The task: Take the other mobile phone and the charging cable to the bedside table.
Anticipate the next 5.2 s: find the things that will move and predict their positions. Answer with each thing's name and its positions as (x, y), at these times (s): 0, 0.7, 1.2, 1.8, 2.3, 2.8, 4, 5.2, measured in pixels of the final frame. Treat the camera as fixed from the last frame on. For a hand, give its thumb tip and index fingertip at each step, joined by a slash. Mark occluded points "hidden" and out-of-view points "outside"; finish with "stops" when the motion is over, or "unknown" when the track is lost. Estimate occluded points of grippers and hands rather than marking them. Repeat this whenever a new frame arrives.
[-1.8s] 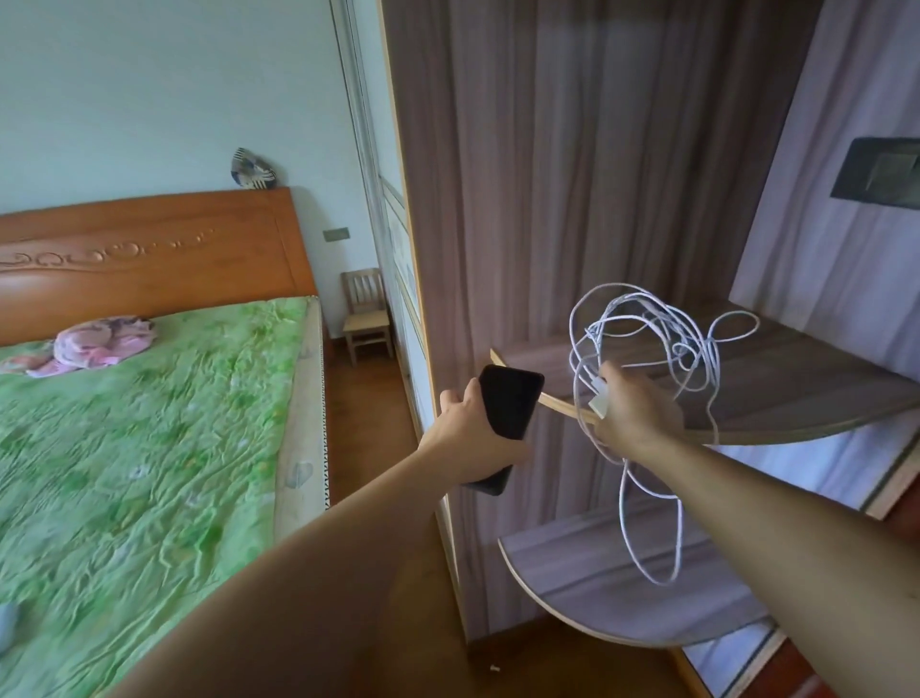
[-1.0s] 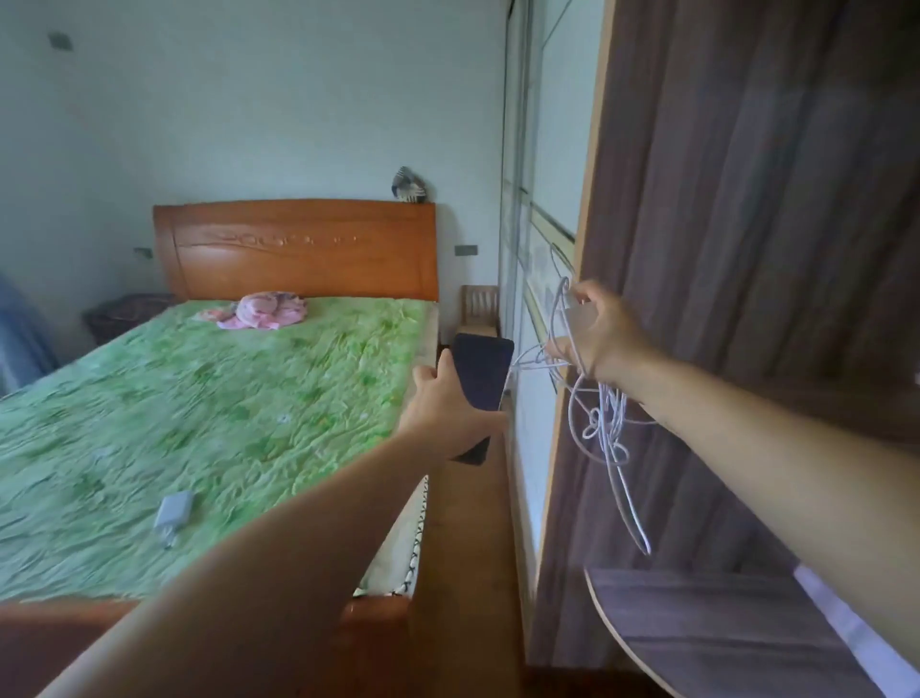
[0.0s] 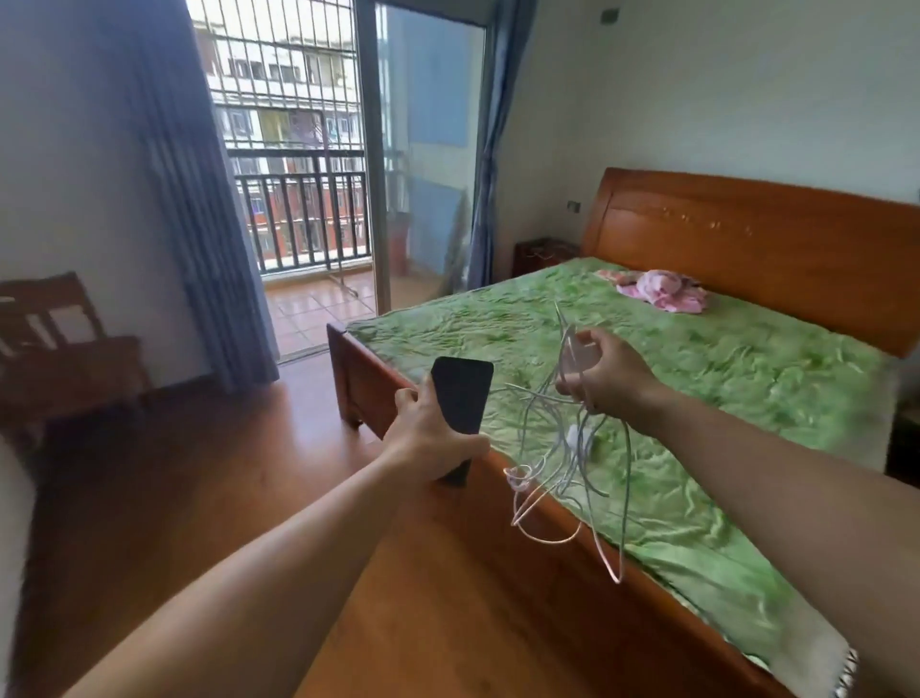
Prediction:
dark blue-screened mobile phone: (460, 410) (340, 311) (277, 282) (247, 238) (253, 209) (252, 195) (396, 182) (499, 184)
white charging cable with adapter: (566, 439) (401, 325) (337, 294) (302, 254) (306, 222) (294, 210) (403, 196) (514, 189)
left hand: (492, 441)/(439, 369) (365, 315)/(320, 294) (295, 283)/(257, 273) (260, 239)/(229, 229) (263, 211)/(245, 205) (258, 197)/(248, 193) (394, 184)/(398, 179) (500, 185)/(499, 183)
right hand: (549, 386)/(568, 344) (381, 294)/(384, 269) (320, 270)/(321, 252) (289, 234)/(294, 224) (295, 208)/(300, 200) (295, 198)/(299, 192) (412, 184)/(409, 182) (521, 178)/(522, 176)

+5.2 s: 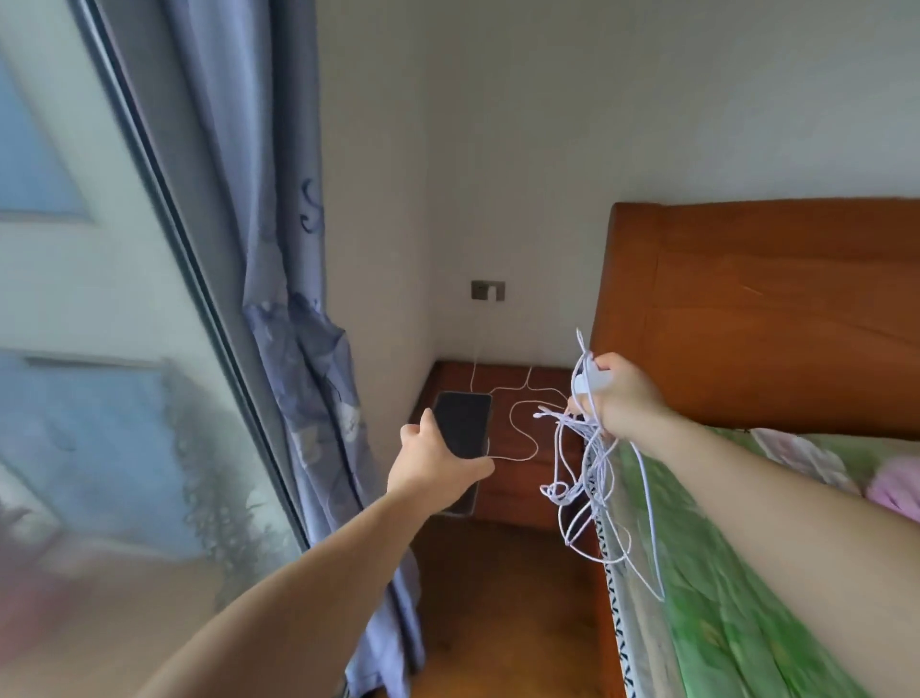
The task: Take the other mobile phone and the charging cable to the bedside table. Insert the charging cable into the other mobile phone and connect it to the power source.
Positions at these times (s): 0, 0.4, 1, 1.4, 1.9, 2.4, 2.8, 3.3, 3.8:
dark blue-screened mobile phone: (460, 439) (463, 347) (480, 330) (485, 349) (485, 371) (482, 379) (480, 380) stops
white charging cable with adapter: (591, 468) (534, 353) (532, 346) (528, 363) (522, 380) (524, 394) (522, 394) (520, 402) (521, 394)
left hand: (487, 458)/(445, 419) (478, 358)/(453, 339) (493, 336)/(473, 325) (498, 353)/(478, 343) (498, 373)/(480, 362) (496, 381)/(477, 371) (493, 382)/(475, 372) (488, 383)/(465, 373) (488, 382)/(465, 370)
right hand: (584, 388)/(582, 378) (534, 321)/(531, 315) (528, 325)/(530, 323) (531, 357)/(534, 352) (518, 388)/(522, 386) (525, 403)/(527, 398) (522, 399)/(525, 395) (499, 376)/(496, 380) (500, 364)/(503, 366)

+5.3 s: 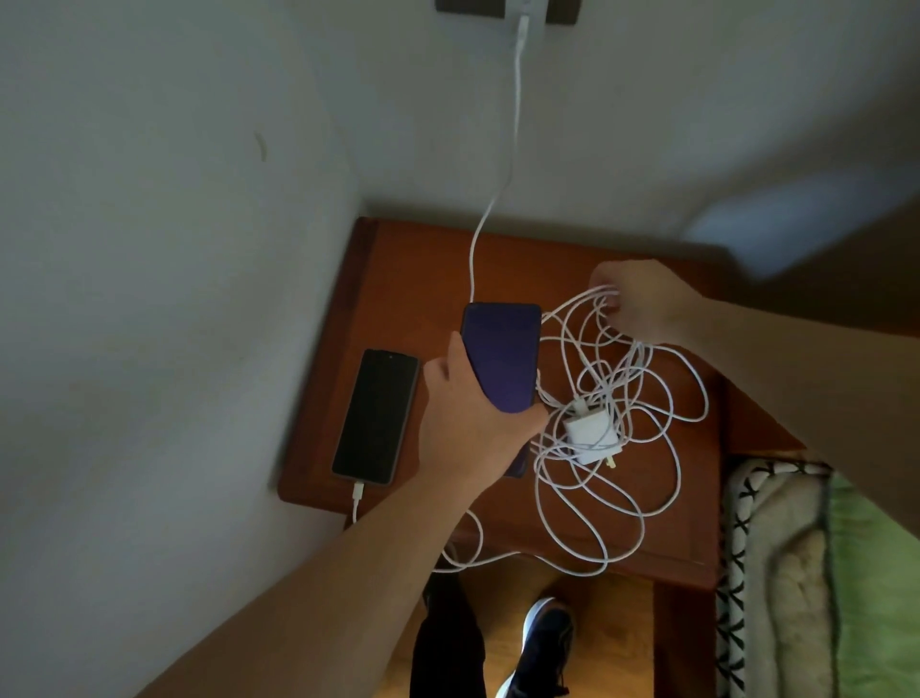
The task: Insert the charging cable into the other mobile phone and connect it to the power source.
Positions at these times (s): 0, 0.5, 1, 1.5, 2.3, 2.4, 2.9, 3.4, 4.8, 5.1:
dark blue-screened mobile phone: (499, 383) (537, 373) (552, 389) (537, 387) (521, 376) (520, 377) (515, 343) (532, 379) (517, 363) (499, 381)
white charging cable with adapter: (607, 410) (623, 397) (627, 405) (629, 419) (610, 418) (606, 413) (644, 413) (631, 460) (617, 466) (622, 468)
left hand: (545, 402)/(472, 326) (588, 401)/(514, 320) (602, 412)/(534, 339) (589, 408)/(512, 342) (567, 397)/(509, 330) (567, 396)/(509, 330) (567, 349)/(508, 335) (561, 327)/(531, 358) (529, 349)/(545, 346) (507, 367)/(498, 374)
right hand: (618, 312)/(590, 294) (651, 295)/(649, 298) (649, 318)/(650, 313) (662, 332)/(648, 380) (598, 301)/(600, 299) (602, 299)/(601, 304) (721, 209)/(674, 255) (606, 441)/(591, 442) (595, 357)/(593, 397) (579, 394)/(561, 443)

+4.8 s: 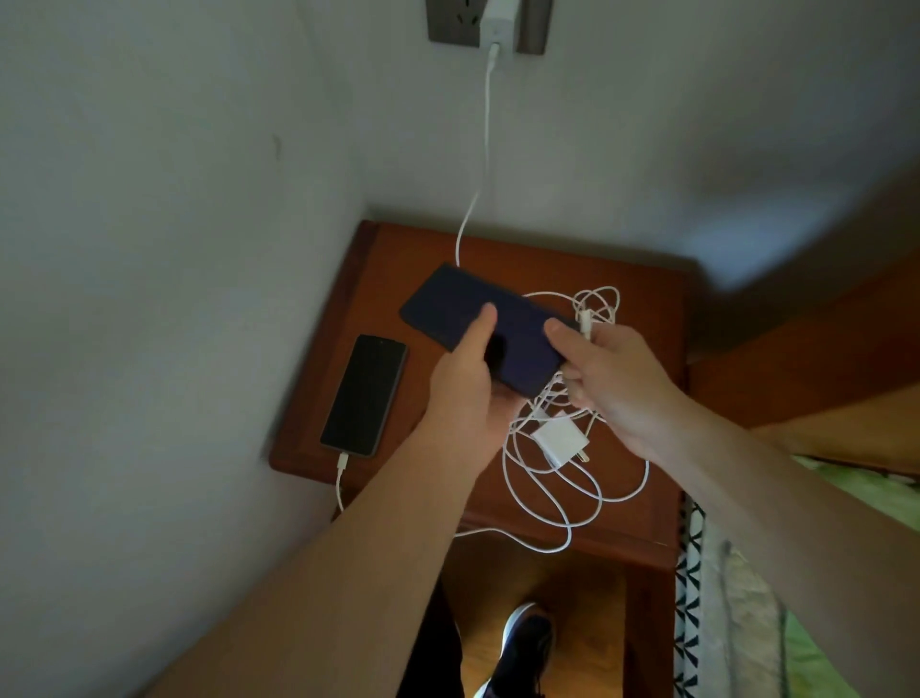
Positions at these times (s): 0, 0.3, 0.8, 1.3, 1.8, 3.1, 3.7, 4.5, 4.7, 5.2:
dark blue-screened mobile phone: (482, 328) (467, 347) (450, 345) (439, 343) (412, 359) (479, 446) (468, 441) (451, 417) (451, 417) (465, 431)
white charging cable with adapter: (563, 417) (565, 416) (563, 423) (562, 419) (570, 385) (583, 424) (558, 413) (531, 369) (546, 366) (539, 377)
left hand: (492, 316)/(508, 317) (475, 334)/(467, 340) (459, 335)/(452, 330) (449, 335)/(445, 334) (423, 353)/(420, 354) (494, 444)/(479, 432) (473, 456)/(462, 450) (427, 174)/(443, 156) (452, 356)/(481, 323) (461, 469)/(515, 426)
right hand: (547, 323)/(544, 356) (531, 352)/(514, 394) (517, 376)/(515, 408) (511, 363)/(507, 392) (542, 455)/(566, 429) (584, 207)/(612, 258) (515, 224)/(493, 255) (439, 150)/(424, 161) (493, 174)/(474, 185) (474, 198)/(453, 207)

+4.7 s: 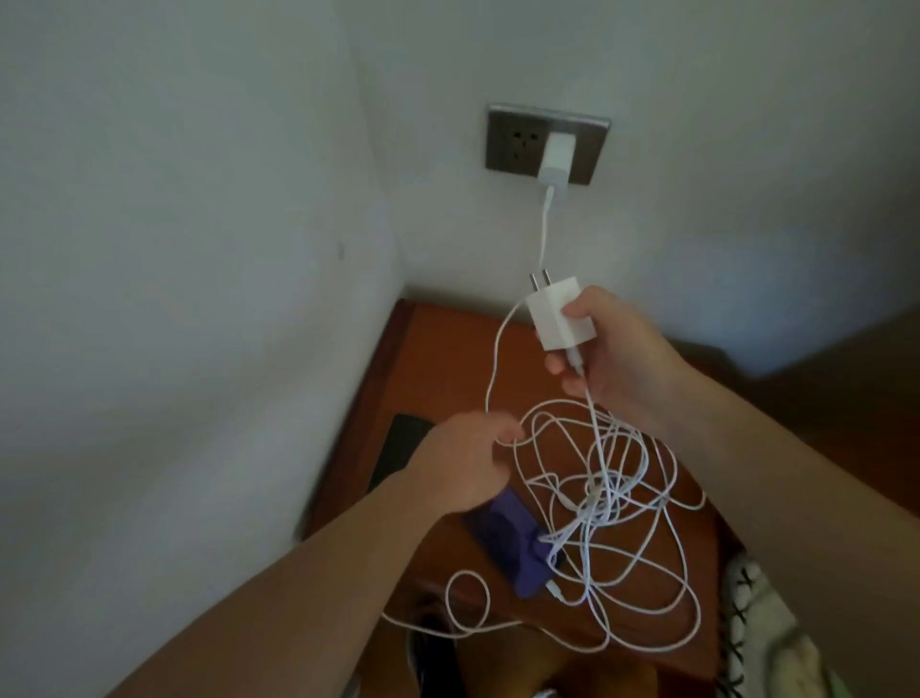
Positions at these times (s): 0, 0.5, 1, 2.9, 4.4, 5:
dark blue-screened mobile phone: (509, 535) (502, 526) (477, 518) (479, 502) (490, 396) (490, 396)
white charging cable with adapter: (604, 496) (594, 502) (586, 472) (616, 412) (567, 354) (581, 365)
left hand: (499, 460)/(525, 425) (496, 563)/(549, 518) (491, 550)/(507, 486) (515, 531)/(501, 457) (521, 154)/(517, 189) (526, 155)/(529, 182)
right hand: (555, 315)/(532, 314) (534, 330)/(508, 326) (540, 301)/(531, 307) (562, 214)/(552, 225) (511, 168)/(520, 177) (527, 203)/(534, 176)

